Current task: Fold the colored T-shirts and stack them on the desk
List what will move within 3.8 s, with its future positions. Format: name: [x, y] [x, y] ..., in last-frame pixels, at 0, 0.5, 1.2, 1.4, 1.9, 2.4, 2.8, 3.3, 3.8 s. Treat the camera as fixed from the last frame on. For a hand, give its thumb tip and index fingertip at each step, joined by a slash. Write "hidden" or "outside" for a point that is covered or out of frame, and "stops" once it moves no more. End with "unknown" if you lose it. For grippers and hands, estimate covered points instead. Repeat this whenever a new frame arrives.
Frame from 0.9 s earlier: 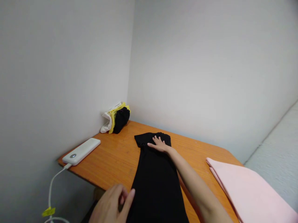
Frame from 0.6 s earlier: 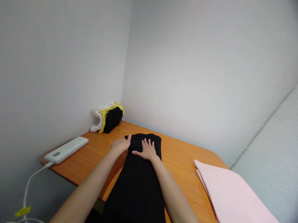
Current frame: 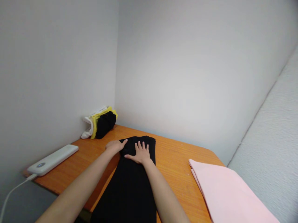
black T-shirt: [132, 180] [133, 177] [134, 183] [133, 193] [134, 198] [132, 217] [139, 181] [147, 194] [254, 203]
left hand: [123, 145]/[119, 144] [135, 142]/[133, 140] [126, 160]/[136, 153] [125, 165]/[135, 155] [92, 212]/[116, 208] [104, 214]/[108, 219] [125, 164]/[124, 158] [143, 180]/[140, 174] unknown
right hand: [126, 155]/[136, 143] [133, 150]/[139, 141] [136, 149]/[136, 144] [137, 152]/[137, 144] outside/[152, 211] outside [158, 172]/[166, 182] [168, 194]/[172, 180] outside/[284, 205]

